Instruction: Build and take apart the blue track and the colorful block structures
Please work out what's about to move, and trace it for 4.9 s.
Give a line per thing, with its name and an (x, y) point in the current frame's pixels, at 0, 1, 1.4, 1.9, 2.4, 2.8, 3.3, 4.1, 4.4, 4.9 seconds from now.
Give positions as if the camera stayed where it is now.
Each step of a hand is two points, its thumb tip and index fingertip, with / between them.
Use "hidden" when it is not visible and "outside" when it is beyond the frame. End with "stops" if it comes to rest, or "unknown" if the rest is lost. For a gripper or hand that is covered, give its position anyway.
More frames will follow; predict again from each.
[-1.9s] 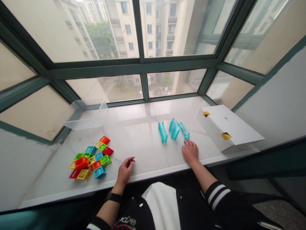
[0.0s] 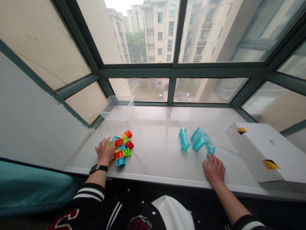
cluster of colorful blocks: (119, 147) (142, 150) (148, 151) (150, 150) (150, 151) (151, 154) (153, 156) (153, 155) (155, 155) (153, 156)
blue cube block: (120, 162) (140, 167) (149, 170) (164, 178) (178, 175) hidden hidden hidden hidden (177, 166)
orange cube block: hidden (144, 143) (151, 146) (153, 149) (153, 149) (154, 151) (155, 154) (152, 155) stops
green cube block: (127, 153) (148, 160) (156, 163) (163, 165) (175, 163) (172, 159) (168, 157) (167, 160) (168, 160) (169, 162)
orange cube block: (119, 155) (141, 159) (149, 162) (158, 172) (171, 170) (170, 168) (168, 166) (168, 169) (168, 169) (171, 171)
left hand: (114, 141)/(110, 137) (143, 147)/(142, 140) (150, 150)/(147, 144) (151, 152)/(151, 143) (151, 152)/(151, 143) (151, 154)/(153, 145) (150, 155)/(154, 149) (149, 160)/(154, 150) (151, 160)/(157, 150) (167, 167)/(171, 159)
right hand: (207, 161)/(209, 156) (208, 162)/(208, 157) (171, 169)/(168, 162) (168, 167)/(163, 167) (181, 165)/(176, 163) (171, 162)/(170, 156) (169, 161)/(166, 156) (168, 165)/(165, 159) (170, 165)/(166, 158) (179, 171)/(177, 159)

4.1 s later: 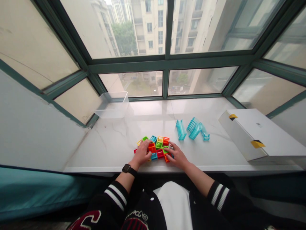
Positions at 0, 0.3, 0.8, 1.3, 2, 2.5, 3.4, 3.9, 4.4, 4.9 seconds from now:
blue cube block: hidden hidden (176, 156) (175, 158) (175, 151) (176, 155) (196, 146) (199, 145) stops
left hand: (149, 152)/(153, 143) (151, 153)/(156, 142) (167, 157)/(170, 149) (170, 159)/(173, 152) (177, 156)/(173, 148) (176, 155)/(173, 148) (159, 145)/(158, 140) (153, 149)/(152, 143) (153, 154)/(151, 144) (150, 151)/(150, 145)
right hand: (168, 155)/(164, 150) (169, 155)/(165, 149) (178, 159)/(176, 148) (178, 162)/(175, 155) (177, 157)/(179, 149) (177, 158)/(176, 152) (192, 149)/(197, 140) (196, 147)/(199, 140) (195, 148)/(199, 141) (198, 150)/(204, 139)

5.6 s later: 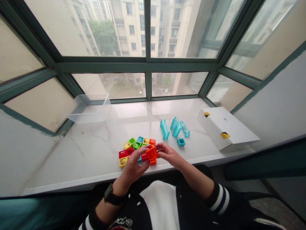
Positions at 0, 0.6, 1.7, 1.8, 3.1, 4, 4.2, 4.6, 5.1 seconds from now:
orange cube block: (151, 153) (154, 150) (194, 139) (195, 140) (190, 141) stops
left hand: (149, 160)/(149, 149) (152, 158)/(150, 145) (143, 157)/(143, 150) (142, 157)/(141, 151) (141, 157)/(141, 152) (139, 158)/(140, 153) (136, 158)/(137, 152) (137, 157)/(136, 152) (133, 158)/(136, 153)
right hand: (158, 153)/(156, 148) (155, 156)/(154, 147) (191, 142)/(195, 136) (192, 143)/(196, 137) (187, 143)/(187, 136) (181, 145)/(178, 141) (181, 143)/(179, 140) (178, 144)/(175, 143) (166, 155)/(162, 152)

